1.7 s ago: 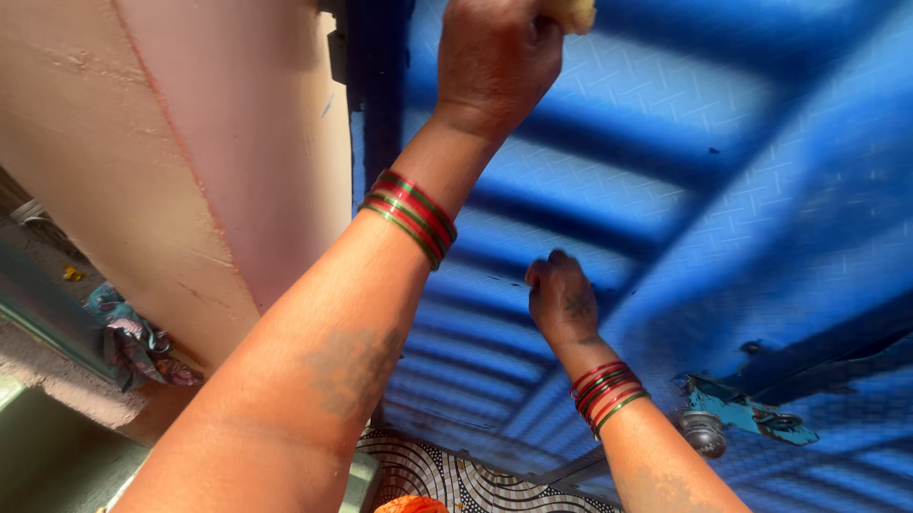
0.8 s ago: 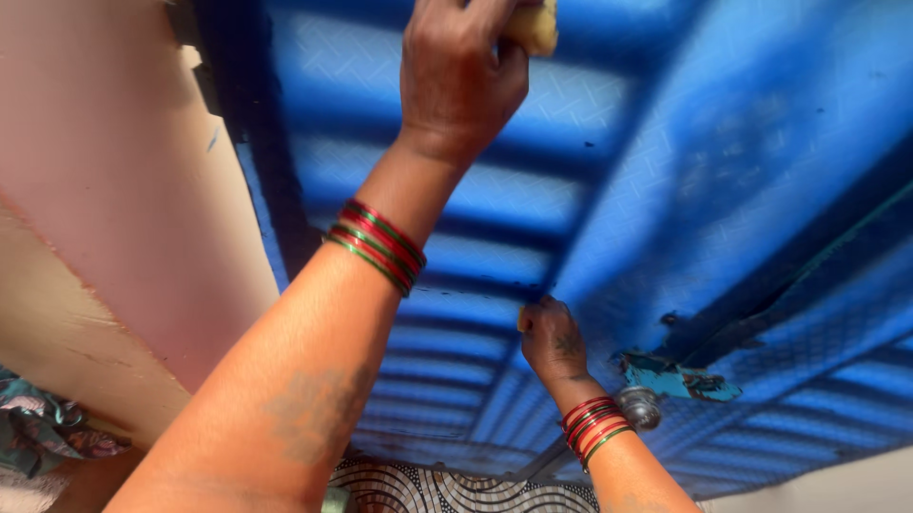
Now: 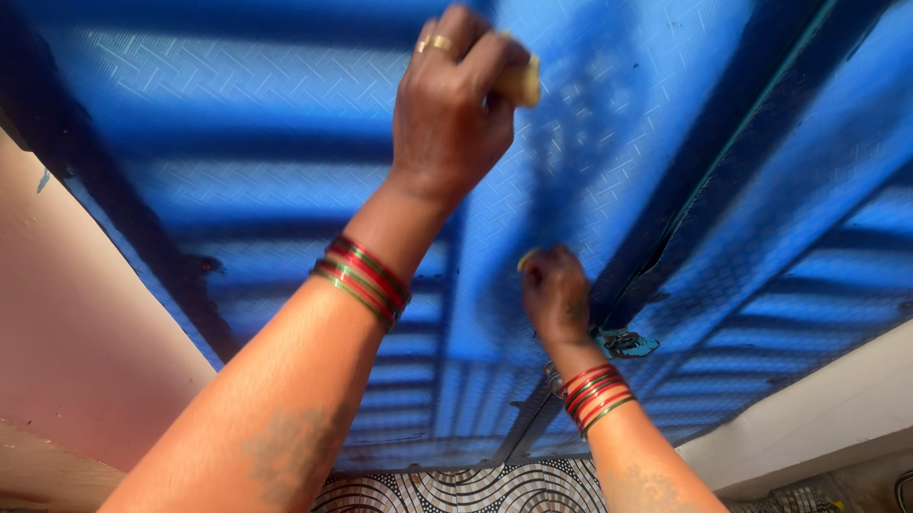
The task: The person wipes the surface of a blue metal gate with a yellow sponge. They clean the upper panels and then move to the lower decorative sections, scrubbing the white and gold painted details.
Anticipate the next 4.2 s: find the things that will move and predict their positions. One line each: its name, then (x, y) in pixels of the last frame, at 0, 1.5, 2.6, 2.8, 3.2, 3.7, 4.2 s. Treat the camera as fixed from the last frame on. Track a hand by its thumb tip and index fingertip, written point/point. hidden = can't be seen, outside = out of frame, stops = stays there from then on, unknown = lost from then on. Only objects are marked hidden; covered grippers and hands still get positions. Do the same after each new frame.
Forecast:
yellow sponge: (519, 83) hidden outside outside outside outside outside
yellow sponge: (526, 262) outside outside outside outside outside outside
left hand: (501, 85)/(509, 71) outside outside outside outside outside outside
right hand: (533, 267)/(529, 267) outside outside outside outside outside outside

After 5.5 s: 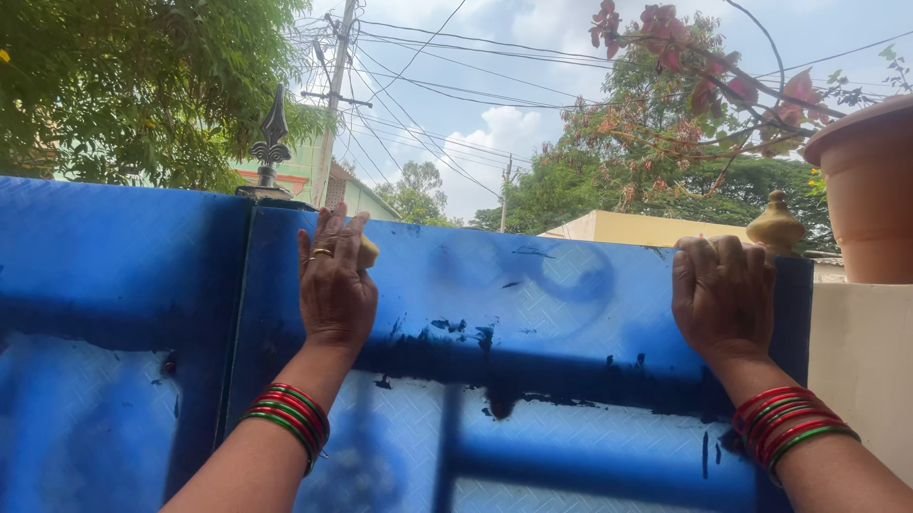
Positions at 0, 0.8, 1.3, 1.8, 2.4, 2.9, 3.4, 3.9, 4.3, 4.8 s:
yellow sponge: (365, 252) (453, 238) stops
yellow sponge: hidden (690, 240) (526, 305) (591, 277) (666, 245) stops
left hand: (357, 257)/(365, 214) (445, 241)/(455, 212) (442, 241)/(447, 217) stops
right hand: (680, 256)/(683, 250) (686, 256)/(683, 246) (504, 339)/(513, 297) (716, 294)/(784, 285) (639, 258)/(657, 249) (647, 258)/(665, 260) stops

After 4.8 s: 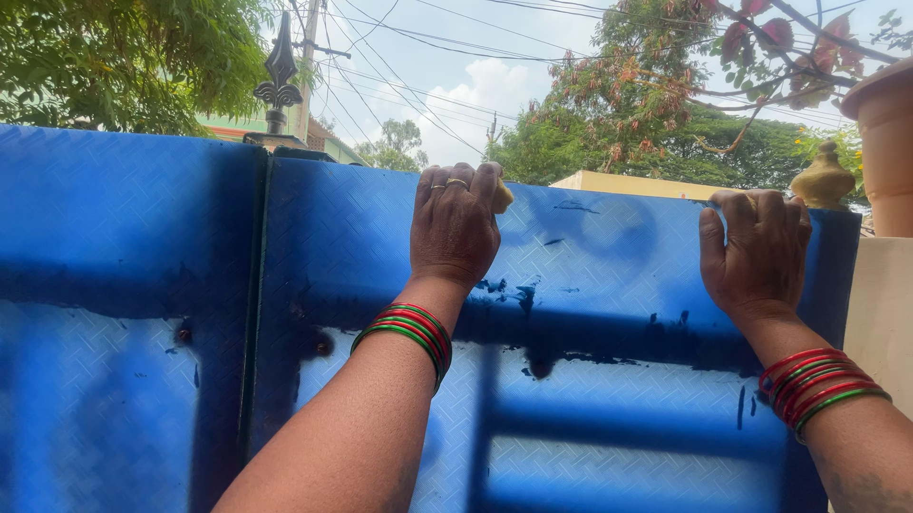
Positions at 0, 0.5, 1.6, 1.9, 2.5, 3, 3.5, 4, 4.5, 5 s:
yellow sponge: (502, 197) (503, 196) (502, 197) (502, 197) (503, 197) (503, 197) (501, 195) (653, 282) (556, 253) (489, 225)
yellow sponge: (728, 197) (728, 197) (727, 197) (728, 196) (730, 196) (730, 197) (730, 197) (731, 199) (746, 203) (743, 203)
left hand: (486, 196)/(491, 170) (486, 196)/(491, 170) (484, 195)/(491, 170) (485, 195)/(492, 170) (485, 197)/(492, 171) (487, 199)/(491, 171) (485, 198)/(490, 171) (651, 275)/(658, 230) (539, 254)/(552, 207) (476, 227)/(481, 182)

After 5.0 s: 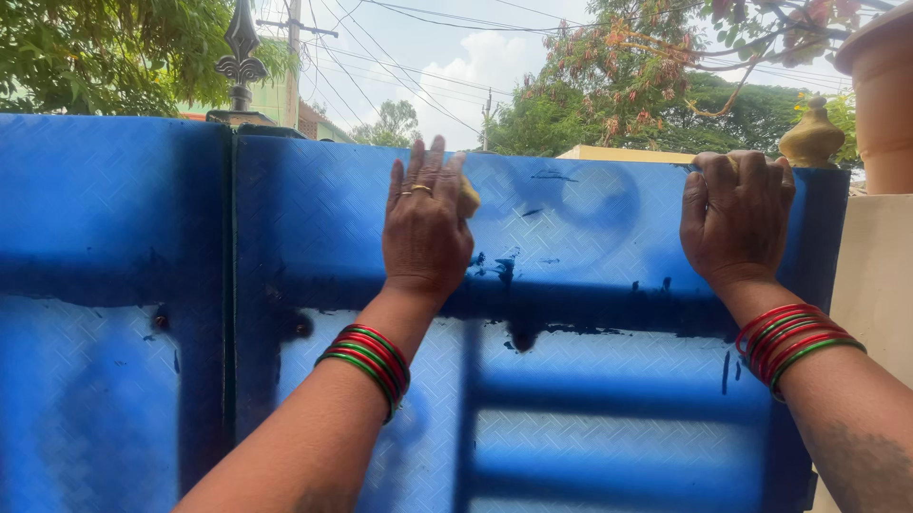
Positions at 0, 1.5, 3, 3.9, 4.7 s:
yellow sponge: (466, 200) (472, 173) (472, 173) hidden (555, 251)
yellow sponge: (729, 167) (725, 206) (625, 270) (762, 183) hidden
left hand: (453, 203)/(456, 155) (460, 174)/(458, 140) (459, 177)/(464, 153) (649, 333)/(671, 297) (539, 240)/(535, 202)
right hand: (697, 179)/(704, 181) (662, 230)/(708, 173) (584, 320)/(603, 250) (699, 214)/(739, 166) (553, 305)/(585, 267)

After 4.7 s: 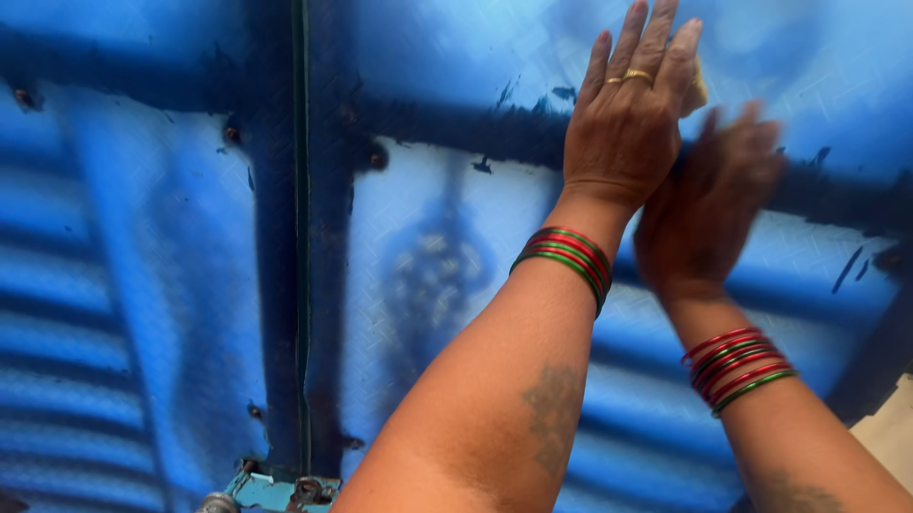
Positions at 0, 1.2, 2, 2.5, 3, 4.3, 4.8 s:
yellow sponge: (695, 91) (746, 97) (717, 88) (846, 163) (590, 225) (477, 222) (415, 233)
yellow sponge: hidden outside (755, 111) hidden hidden hidden hidden
left hand: (675, 77)/(690, 18) (707, 117)/(723, 49) (701, 80)/(717, 17) (819, 143)/(846, 87) (579, 210)/(603, 163) (472, 217)/(460, 169) (421, 206)/(418, 165)
right hand: (665, 165)/(720, 121) outside (718, 136)/(774, 83) (734, 211)/(762, 180) (742, 193)/(820, 154) unknown

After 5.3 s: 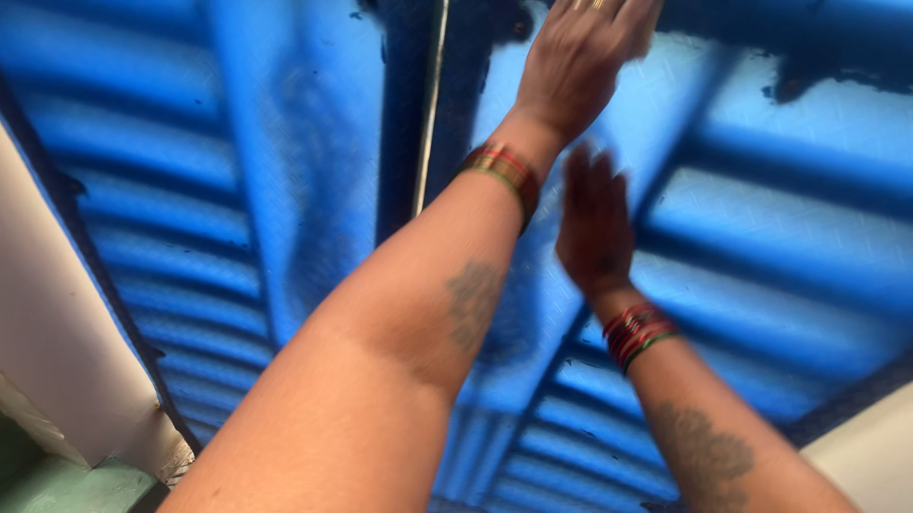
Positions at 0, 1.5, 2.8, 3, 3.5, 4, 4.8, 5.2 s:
yellow sponge: hidden hidden hidden hidden outside (779, 299) (674, 306) (775, 34)
yellow sponge: hidden outside (809, 396) outside (759, 353) outside (754, 253) (644, 318)
left hand: (615, 30)/outside (823, 247)/(885, 200) outside (895, 298)/(879, 305) outside (779, 298)/(777, 299) (675, 291)/(679, 295) (739, 56)/(737, 55)
right hand: (573, 205)/(574, 150) outside (809, 396)/(818, 391) outside (761, 352)/(766, 346) outside outside (656, 308)/(657, 304)

